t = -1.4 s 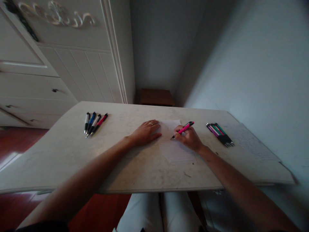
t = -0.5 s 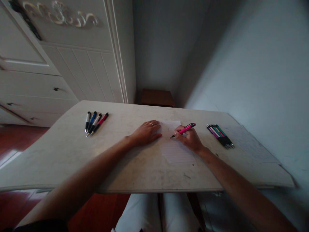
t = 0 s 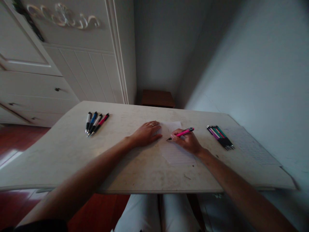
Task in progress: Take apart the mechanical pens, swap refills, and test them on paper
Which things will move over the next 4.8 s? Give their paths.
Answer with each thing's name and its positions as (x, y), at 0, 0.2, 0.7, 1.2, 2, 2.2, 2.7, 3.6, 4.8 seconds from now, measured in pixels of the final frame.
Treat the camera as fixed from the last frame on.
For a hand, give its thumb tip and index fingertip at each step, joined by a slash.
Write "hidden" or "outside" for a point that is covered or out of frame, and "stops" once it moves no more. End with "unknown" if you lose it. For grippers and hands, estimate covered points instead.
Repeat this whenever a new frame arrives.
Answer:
pink pen with black grip: (181, 134) (181, 134) (184, 133) (183, 136) (185, 132) (186, 130) (183, 123) (180, 124) (179, 116)
right hand: (172, 136)/(172, 139) (172, 136)/(172, 140) (176, 135)/(177, 139) (173, 139)/(174, 142) (176, 134)/(183, 142) (177, 131)/(177, 134) (184, 126)/(184, 112) (180, 127)/(177, 124) (180, 131)/(176, 134)

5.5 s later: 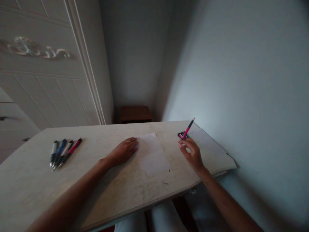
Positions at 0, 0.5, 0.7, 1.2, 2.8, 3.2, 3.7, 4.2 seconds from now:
pink pen with black grip: (188, 130) (214, 130) (211, 134) (204, 137) hidden (192, 139) stops
left hand: (136, 148)/(139, 144) (137, 148)/(139, 144) (137, 148)/(138, 143) (137, 148)/(139, 144) (137, 148)/(138, 143) (137, 148)/(137, 141) (94, 150)/(100, 145) (61, 166)/(58, 163)
right hand: (180, 145)/(177, 143) (206, 144)/(205, 140) (207, 144)/(207, 139) (213, 143)/(217, 143) unknown

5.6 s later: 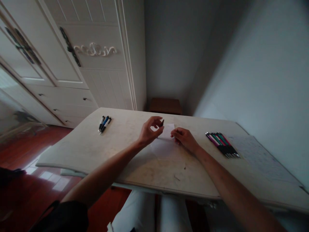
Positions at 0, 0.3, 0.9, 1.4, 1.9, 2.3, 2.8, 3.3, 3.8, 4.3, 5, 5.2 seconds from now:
crimson pen (upper barrel): (160, 124) (166, 135) (166, 127) (166, 128) (165, 127) (166, 128) (165, 129) (166, 131) (166, 130) (164, 130) (166, 131) (166, 132)
left hand: (163, 127)/(163, 120) (163, 136)/(165, 135) (161, 130)/(162, 125) (162, 129)/(160, 129) (161, 128)/(158, 127) (160, 127)/(158, 126) (160, 127)/(157, 132) (162, 132)/(160, 130) (161, 130)/(159, 131) (157, 125)/(155, 134) (161, 131)/(157, 136) (160, 129)/(152, 138)
right hand: (171, 131)/(172, 136) (173, 129)/(172, 133) (179, 124)/(178, 131) (182, 123)/(180, 131) (179, 127)/(177, 130) (177, 128)/(175, 129) (177, 129)/(176, 131) (175, 131)/(174, 133) (175, 131)/(173, 132) (172, 132)/(173, 132) stops

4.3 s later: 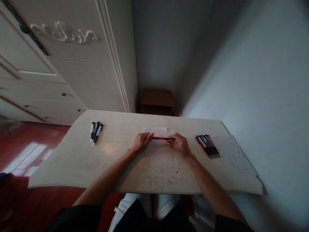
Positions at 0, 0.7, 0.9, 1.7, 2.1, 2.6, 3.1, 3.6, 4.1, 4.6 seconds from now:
left hand: (153, 135)/(150, 142) (156, 141)/(152, 144) (155, 140)/(148, 146) (155, 139)/(150, 144) (154, 139)/(150, 142) (153, 136)/(152, 135) (153, 135)/(150, 140) (153, 136)/(153, 135) (154, 136)/(150, 138) (153, 134)/(151, 133)

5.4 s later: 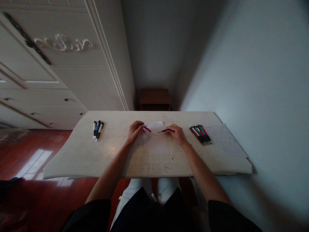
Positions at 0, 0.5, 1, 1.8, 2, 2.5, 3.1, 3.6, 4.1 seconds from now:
left hand: (145, 125)/(144, 124) (146, 127)/(145, 126) (146, 130)/(146, 127) (148, 133)/(149, 134) stops

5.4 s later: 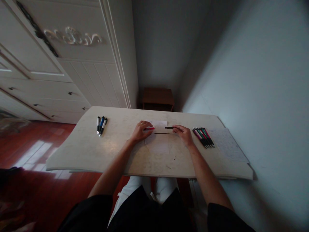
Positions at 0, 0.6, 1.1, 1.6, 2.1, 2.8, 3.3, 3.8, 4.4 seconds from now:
black pen grip section: (171, 128) (163, 133) (163, 133) (161, 133) stops
left hand: (153, 131)/(153, 127) (159, 135)/(160, 134) (161, 136)/(160, 133) (157, 133)/(157, 134) (157, 134)/(157, 134) (157, 132)/(157, 132) (157, 131)/(157, 132) (156, 130)/(156, 133) (155, 130)/(155, 135)
right hand: (173, 129)/(172, 127) (167, 131)/(167, 137) (169, 130)/(168, 138) (165, 132)/(165, 139) (165, 132)/(164, 138) (167, 130)/(164, 138) (165, 129)/(164, 136) (164, 130)/(163, 136) (164, 132)/(164, 137)

